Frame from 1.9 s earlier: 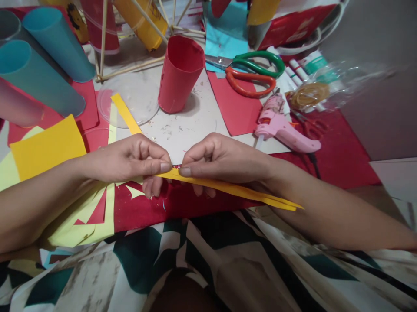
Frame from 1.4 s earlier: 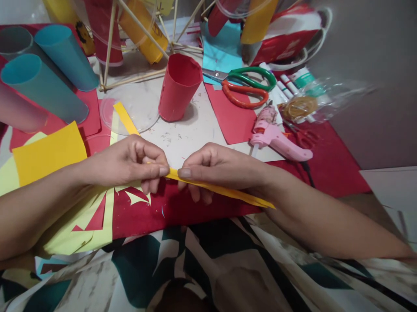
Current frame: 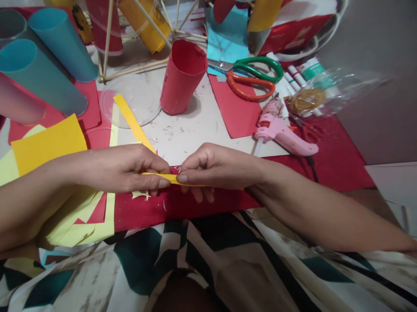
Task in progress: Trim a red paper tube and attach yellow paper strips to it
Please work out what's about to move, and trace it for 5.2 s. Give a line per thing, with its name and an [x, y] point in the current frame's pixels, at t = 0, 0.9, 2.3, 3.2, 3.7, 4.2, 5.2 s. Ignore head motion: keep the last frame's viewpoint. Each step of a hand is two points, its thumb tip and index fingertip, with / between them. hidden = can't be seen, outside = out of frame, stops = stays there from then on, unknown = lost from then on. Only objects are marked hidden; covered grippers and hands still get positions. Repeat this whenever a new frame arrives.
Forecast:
folded yellow paper strip: [173, 179] [178, 168] [155, 180] [151, 179] [152, 180] [144, 182] [141, 182]
left hand: [169, 189]/[155, 198] [176, 174]/[162, 187] [182, 172]/[170, 186] [182, 173]/[169, 183] [183, 173]/[174, 184] [181, 173]/[170, 184] [184, 173]/[169, 181]
right hand: [174, 185]/[188, 195] [182, 168]/[200, 185] [186, 168]/[180, 168] [175, 174]/[187, 175] [173, 169]/[192, 180] [178, 164]/[195, 172] [173, 171]/[192, 178]

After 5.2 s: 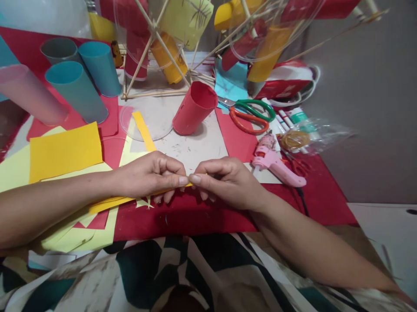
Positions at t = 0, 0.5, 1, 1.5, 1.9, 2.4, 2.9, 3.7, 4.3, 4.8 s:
folded yellow paper strip: [153, 191] [160, 183] [159, 189] [158, 193] [163, 181] [165, 181] [161, 187] [169, 172] [167, 177] [163, 184]
left hand: [195, 187]/[179, 194] [195, 184]/[184, 192] [192, 177]/[172, 198] [188, 179]/[178, 197] [191, 180]/[183, 189] [191, 183]/[178, 194] [191, 183]/[179, 197] [190, 175]/[180, 184] [193, 182]/[180, 191] [193, 188]/[180, 197]
right hand: [185, 184]/[200, 193] [187, 182]/[199, 182] [188, 184]/[192, 176] [196, 173]/[194, 170] [196, 169]/[196, 167] [187, 179]/[193, 179] [187, 178]/[195, 185] [204, 153]/[211, 165] [191, 173]/[195, 179] [191, 180]/[194, 184]

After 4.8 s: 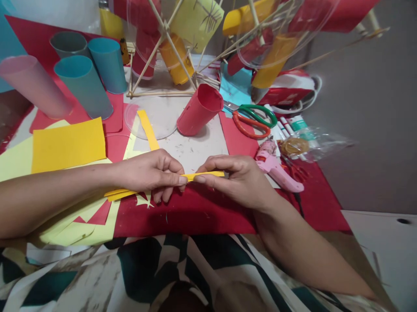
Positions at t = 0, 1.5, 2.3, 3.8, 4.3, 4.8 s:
folded yellow paper strip: [166, 182] [164, 190] [160, 192] [166, 189] [173, 168] [162, 132]
left hand: [197, 187]/[182, 195] [192, 182]/[186, 195] [196, 185]/[185, 192] [193, 175]/[182, 191] [183, 166]/[190, 174] [172, 140]/[186, 132]
right hand: [194, 179]/[196, 183] [200, 179]/[197, 176] [188, 182]/[197, 182] [198, 172]/[200, 172] [210, 159]/[209, 154] [215, 160]/[213, 149]

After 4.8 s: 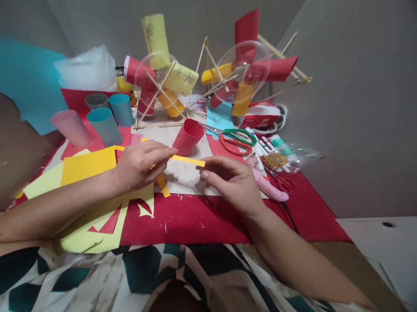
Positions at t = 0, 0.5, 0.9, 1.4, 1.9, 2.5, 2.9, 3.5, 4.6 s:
folded yellow paper strip: [160, 154] [168, 108] [159, 105] [164, 124] [172, 134] [166, 126] [170, 131] [174, 131] [170, 138]
red paper tube: [188, 139] [188, 139] [186, 139] [188, 150] [188, 148] [190, 147] [191, 147] [192, 148] [194, 156]
left hand: [167, 159]/[177, 154] [167, 112]/[188, 101] [169, 121]/[180, 116] [176, 148]/[180, 146] [181, 161]/[186, 150] [181, 149]/[185, 144] [183, 157]/[188, 150] [187, 156]/[187, 154] [187, 162]/[187, 162]
right hand: [201, 173]/[198, 165] [207, 149]/[201, 138] [193, 146]/[188, 149] [196, 157]/[195, 159] [200, 160]/[197, 155] [193, 163]/[197, 155] [193, 161]/[197, 159] [198, 158]/[194, 160] [201, 162]/[196, 159]

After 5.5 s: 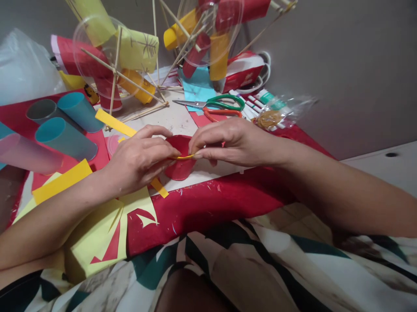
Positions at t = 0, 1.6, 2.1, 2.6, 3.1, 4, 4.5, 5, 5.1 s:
folded yellow paper strip: [147, 141] [142, 149] [150, 123] [121, 150] [107, 160] [129, 165] [128, 161] [120, 174] [124, 175]
red paper tube: [179, 158] [179, 165] [181, 158] [181, 184] [179, 188] [175, 180] [179, 184] [179, 178] [179, 175]
left hand: [173, 163]/[179, 157] [159, 163]/[170, 151] [171, 199]/[169, 192] [179, 180]/[185, 154] [181, 175]/[178, 169] [180, 176]/[169, 168] [183, 178]/[181, 146] [179, 173]/[182, 146] [179, 174]/[183, 147]
right hand: [193, 157]/[193, 162] [186, 162]/[187, 167] [195, 145]/[194, 148] [199, 157]/[195, 161] [191, 165]/[191, 162] [187, 172]/[191, 170] [188, 160]/[192, 167] [191, 164]/[193, 166] [191, 164]/[193, 166]

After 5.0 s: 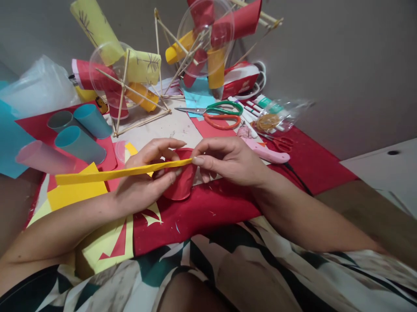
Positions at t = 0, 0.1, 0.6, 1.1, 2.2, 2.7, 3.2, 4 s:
folded yellow paper strip: [129, 172] [132, 172] [140, 161] [138, 161] [150, 173] [155, 170] [152, 167] [158, 160]
left hand: [181, 171]/[183, 147] [181, 172]/[184, 148] [167, 172]/[169, 131] [144, 160]/[143, 122] [175, 176]/[179, 177] [172, 173]/[175, 179] [171, 171]/[173, 173] [160, 164]/[168, 165]
right hand: [190, 162]/[193, 165] [191, 162]/[194, 165] [192, 164]/[197, 168] [192, 165]/[198, 172] [191, 184]/[185, 174] [190, 181]/[179, 161] [190, 176]/[186, 165] [189, 176]/[183, 159]

